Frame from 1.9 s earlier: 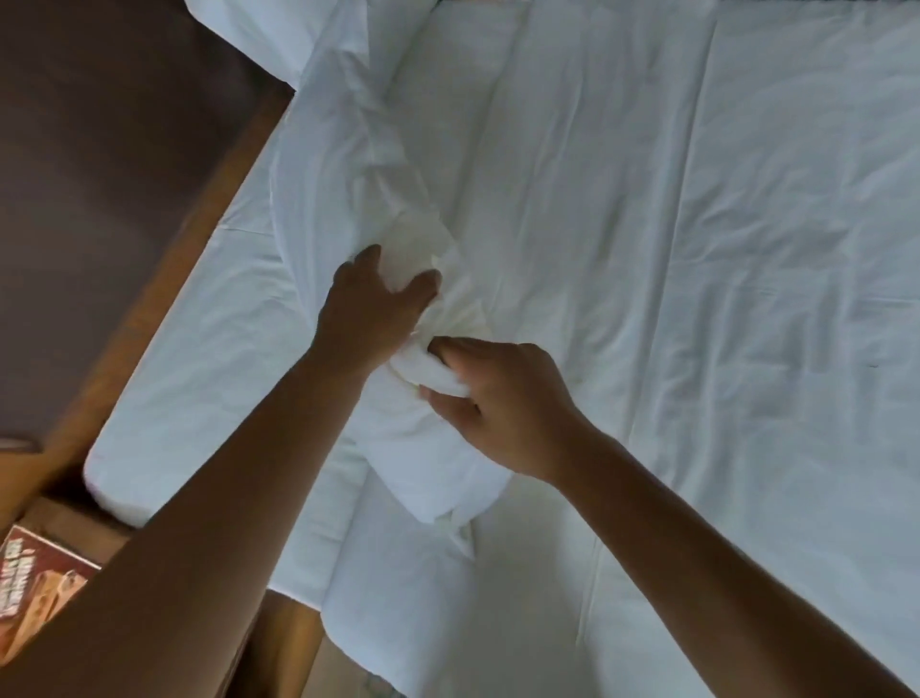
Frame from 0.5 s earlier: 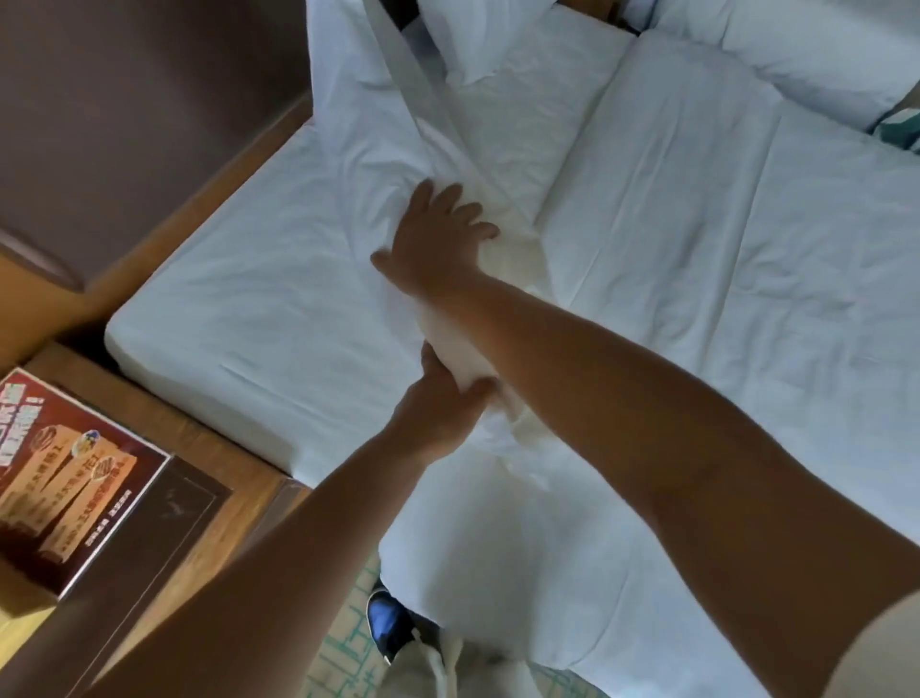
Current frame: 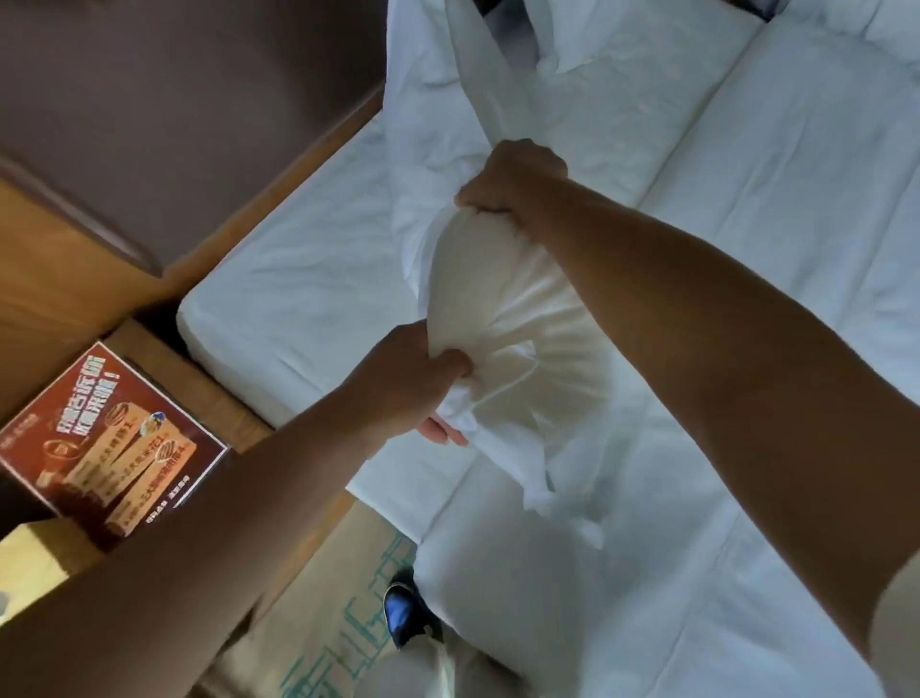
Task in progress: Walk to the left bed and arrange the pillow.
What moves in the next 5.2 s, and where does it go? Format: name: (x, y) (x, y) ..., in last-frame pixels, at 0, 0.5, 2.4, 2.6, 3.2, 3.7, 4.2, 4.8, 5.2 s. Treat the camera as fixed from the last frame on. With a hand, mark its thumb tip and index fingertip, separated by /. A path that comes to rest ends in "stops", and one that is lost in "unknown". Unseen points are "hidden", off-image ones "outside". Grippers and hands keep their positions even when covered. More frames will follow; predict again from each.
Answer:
white pillow: (489, 259) (337, 213) (279, 190) (257, 183) (241, 196) (265, 190) (282, 183) (351, 131) (361, 152)
left hand: (455, 362)/(469, 359) (87, 263)/(119, 247) outside outside outside outside outside (110, 123)/(70, 78) (112, 152)/(67, 109)
right hand: (467, 203)/(493, 182) (321, 127)/(351, 138) (246, 51)/(290, 94) (236, 41)/(285, 88) (179, 68)/(263, 106) (189, 38)/(276, 88) (277, 43)/(315, 52) outside outside/(381, 7)

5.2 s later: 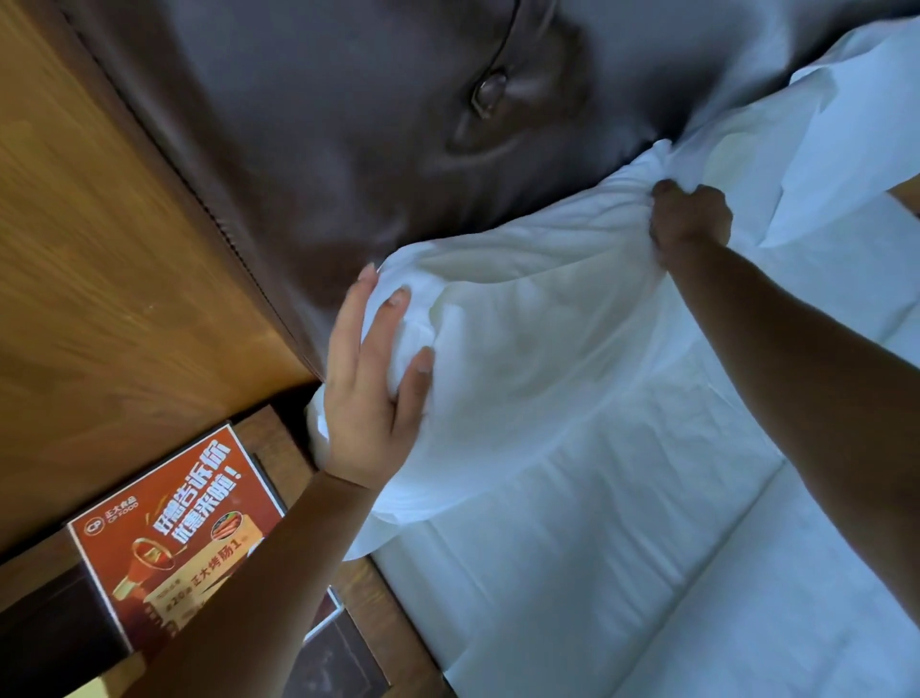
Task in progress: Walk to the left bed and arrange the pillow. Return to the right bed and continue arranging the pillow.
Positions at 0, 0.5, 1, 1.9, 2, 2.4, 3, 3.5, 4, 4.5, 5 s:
white pillow: (582, 317) (577, 312) (524, 344) (524, 344) (524, 344) (524, 344) (524, 344) hidden hidden hidden hidden
left hand: (420, 345)/(398, 293) (394, 365)/(372, 307) (128, 308)/(84, 9) unknown
right hand: (663, 182)/(678, 198) (653, 212)/(687, 221) (832, 144)/(908, 57) unknown

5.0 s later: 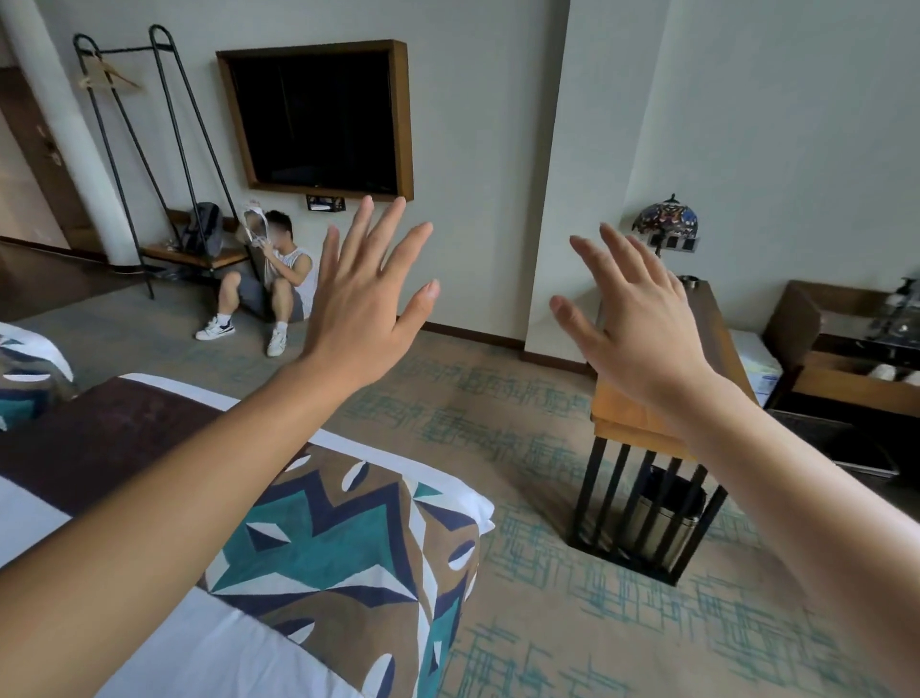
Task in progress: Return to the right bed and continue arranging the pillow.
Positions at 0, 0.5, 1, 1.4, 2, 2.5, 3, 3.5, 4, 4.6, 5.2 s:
left hand: (427, 279)/(418, 222) (419, 206)/(408, 164) (490, 193)/(480, 159) (479, 184)/(466, 159) (396, 171)/(381, 151) (316, 175)/(296, 160) (232, 166)/(211, 148) (164, 140)/(145, 123) (116, 125)/(93, 109) (50, 130)/(29, 113) outside
right hand: (557, 295)/(577, 236) (533, 217)/(545, 183) (566, 188)/(572, 163) (540, 177)/(543, 161) (427, 167)/(425, 150) (350, 171)/(342, 159) (276, 160)/(265, 147) (203, 140)/(195, 127) (152, 133)/(142, 117) (96, 134)/(88, 120) (17, 132)/(7, 118)

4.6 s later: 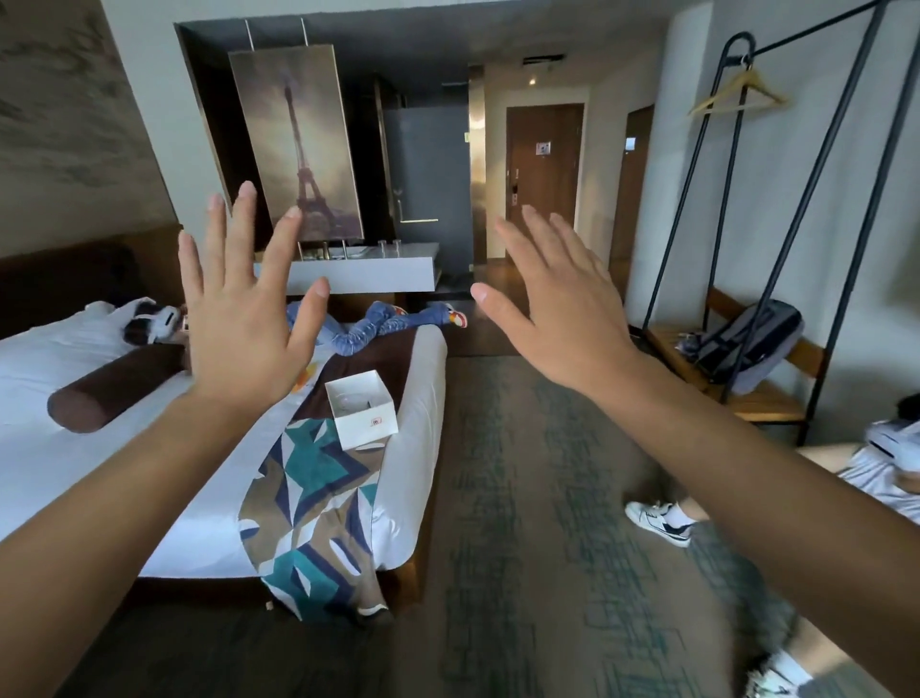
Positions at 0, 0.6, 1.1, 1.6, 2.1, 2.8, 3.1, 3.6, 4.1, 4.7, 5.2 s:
left hand: (312, 272)/(283, 210) (296, 237)/(274, 196) (242, 229)/(213, 196) (80, 256)/(34, 224) outside outside outside outside outside outside outside
right hand: (480, 282)/(499, 216) (388, 237)/(400, 199) (331, 229)/(333, 201) (204, 247)/(199, 220) (81, 247)/(72, 219) outside outside outside outside outside outside

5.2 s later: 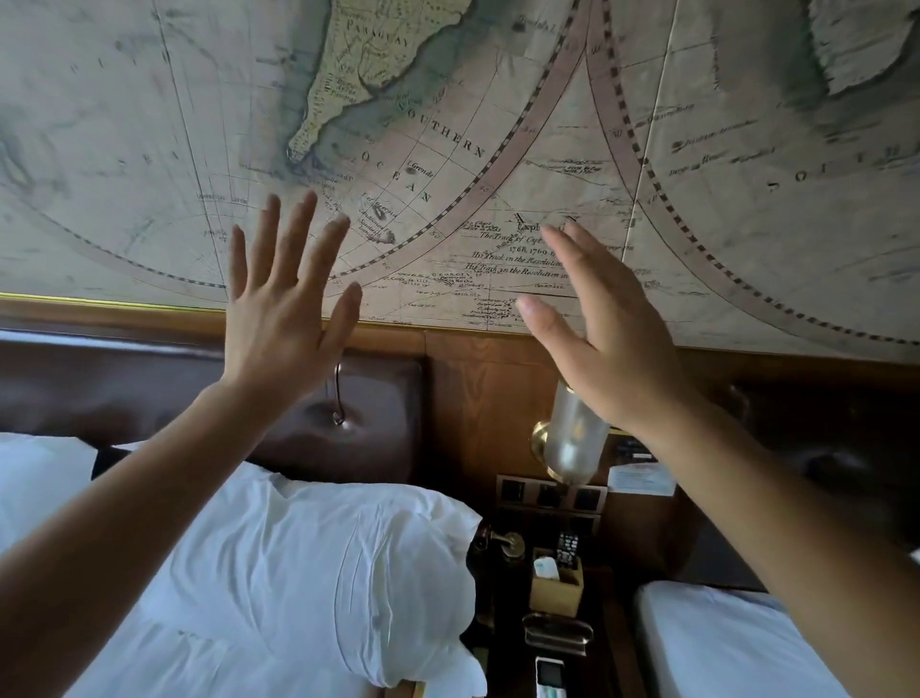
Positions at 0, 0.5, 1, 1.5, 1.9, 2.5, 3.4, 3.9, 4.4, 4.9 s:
white pillow: (295, 568) (295, 568) (295, 568) (295, 568) (295, 568) (277, 554) (276, 566) (283, 565) (289, 564) (279, 556)
left hand: (351, 280)/(331, 213) (363, 284)/(346, 238) (329, 361)/(315, 333) (351, 465)/(348, 450) (342, 510)/(334, 498) (289, 486)/(249, 528) (284, 502)/(268, 531) unknown
right hand: (526, 295)/(546, 223) (492, 286)/(499, 237) (426, 337)/(433, 301) (403, 467)/(411, 438) (399, 532)/(410, 500) (392, 532)/(397, 526) (392, 557)/(415, 522) unknown

